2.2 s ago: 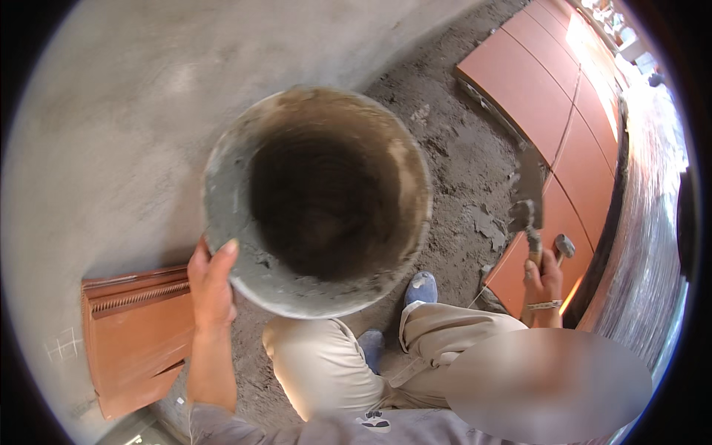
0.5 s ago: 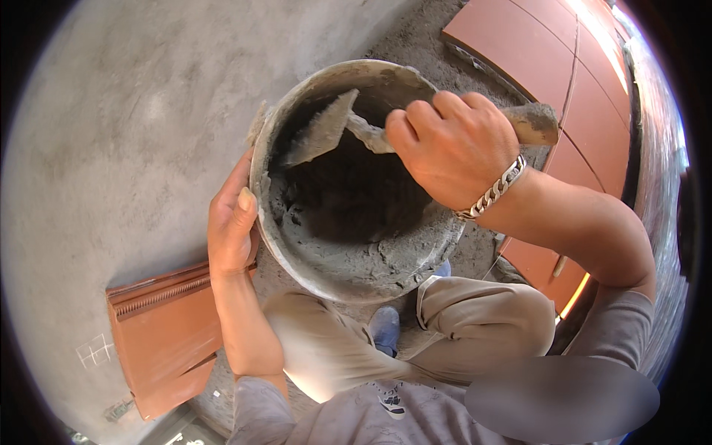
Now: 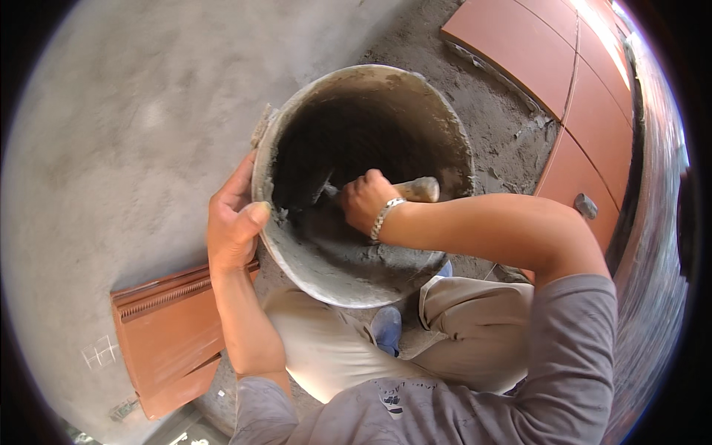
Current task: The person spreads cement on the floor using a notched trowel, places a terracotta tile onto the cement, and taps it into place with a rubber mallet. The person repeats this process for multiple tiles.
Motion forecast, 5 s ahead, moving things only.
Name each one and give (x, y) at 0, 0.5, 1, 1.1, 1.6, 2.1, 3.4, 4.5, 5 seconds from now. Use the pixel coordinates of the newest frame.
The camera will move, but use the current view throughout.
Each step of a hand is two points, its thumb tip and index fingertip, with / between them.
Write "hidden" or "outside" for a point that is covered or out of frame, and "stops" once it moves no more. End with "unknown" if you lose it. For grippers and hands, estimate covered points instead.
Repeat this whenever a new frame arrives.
cement-stained white bucket: (360, 185) (352, 191) (356, 201) (362, 200) (355, 218) (359, 224) (376, 205) (349, 220) (351, 219)
wooden-handled trowel: (339, 196) (344, 183) (357, 156) (367, 159) (392, 160) (406, 204) (377, 241) (429, 168) (405, 190)
left hand: (267, 200)/(264, 147) (269, 197)/(270, 145) (285, 211)/(278, 150) (292, 216)/(282, 152) (311, 241)/(293, 171) (329, 266)/(306, 190) (287, 232)/(273, 171) (321, 229)/(289, 173) (315, 229)/(285, 173)
right hand: (356, 207)/(358, 198) (354, 206)/(349, 191) (382, 175)/(380, 164) (364, 182)/(364, 175) (396, 168)/(395, 158) (399, 210)/(400, 210) (393, 256)/(410, 246) (448, 190)/(452, 174) (401, 205)/(403, 203)

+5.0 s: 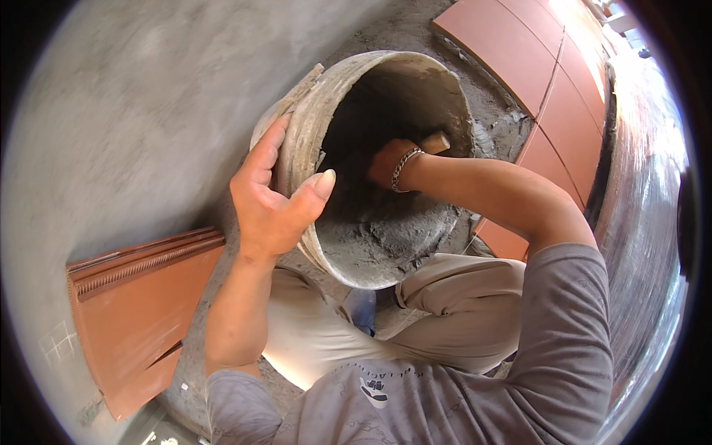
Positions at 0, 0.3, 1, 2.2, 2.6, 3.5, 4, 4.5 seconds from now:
cement-stained white bucket: (362, 169) (362, 166) (368, 157) (344, 147) (356, 163) (353, 159) (357, 168) (352, 168)
wooden-handled trowel: (389, 162) (383, 179) (359, 176) (411, 129) (383, 168) (401, 165) (386, 194) (397, 186)
left hand: (324, 176)/(290, 119) (324, 180)/(289, 119) (280, 164)/(258, 119) (263, 150)/(253, 105) (309, 184)/(278, 115) (325, 183)/(294, 116) (328, 190)/(298, 121) (324, 190)/(294, 121)
right hand: (385, 177)/(386, 176) (374, 193)/(380, 187) (379, 191)/(393, 182) (422, 157)/(440, 157) (374, 165)/(370, 161) (390, 163)/(388, 165) (408, 213)/(401, 207) (388, 187)/(373, 178)

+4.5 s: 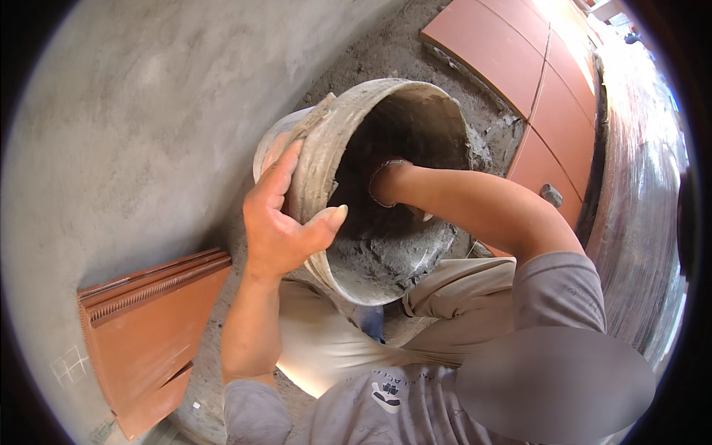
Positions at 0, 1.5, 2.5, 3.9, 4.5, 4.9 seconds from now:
cement-stained white bucket: (360, 187) (368, 196) (360, 196) (374, 187) (360, 173) (364, 169)
wooden-handled trowel: (398, 198) (389, 183) (392, 160) (358, 212) (501, 149) (486, 147)
left hand: (335, 209)/(302, 144) (333, 214)/(299, 144) (340, 210)/(306, 150) (330, 210)/(304, 146) (260, 187)/(249, 141) (268, 180)/(251, 135)
right hand: (390, 200)/(375, 191) (401, 205)/(394, 196) (385, 173)/(386, 171) (359, 227)/(362, 216) (516, 191)/(520, 181) (482, 171)/(494, 165)

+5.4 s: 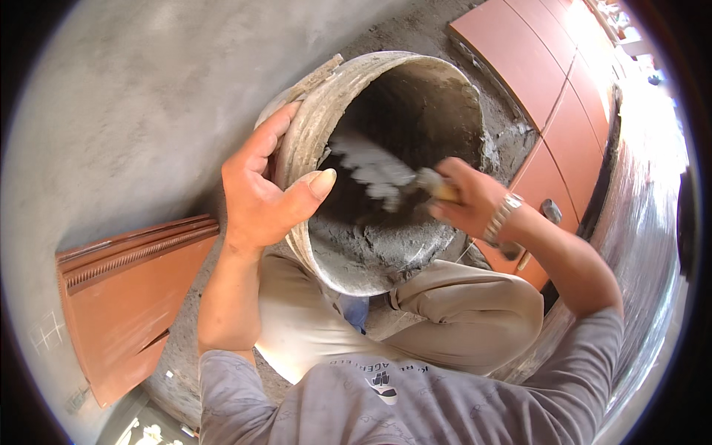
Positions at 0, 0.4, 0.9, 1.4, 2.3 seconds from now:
cement-stained white bucket: (369, 169) (371, 171) (374, 169) (380, 165) (378, 151)
wooden-handled trowel: (417, 181) (364, 220) (397, 179) (396, 167) (422, 127)
left hand: (328, 174)/(296, 106) (339, 193)/(313, 113) (354, 193)/(327, 114) (362, 166)/(334, 101) (307, 123)/(289, 80)
right hand: (436, 204)/(441, 186) (340, 202)/(355, 227) (410, 192)/(404, 189) (399, 178)/(407, 183) (441, 154)/(449, 133)

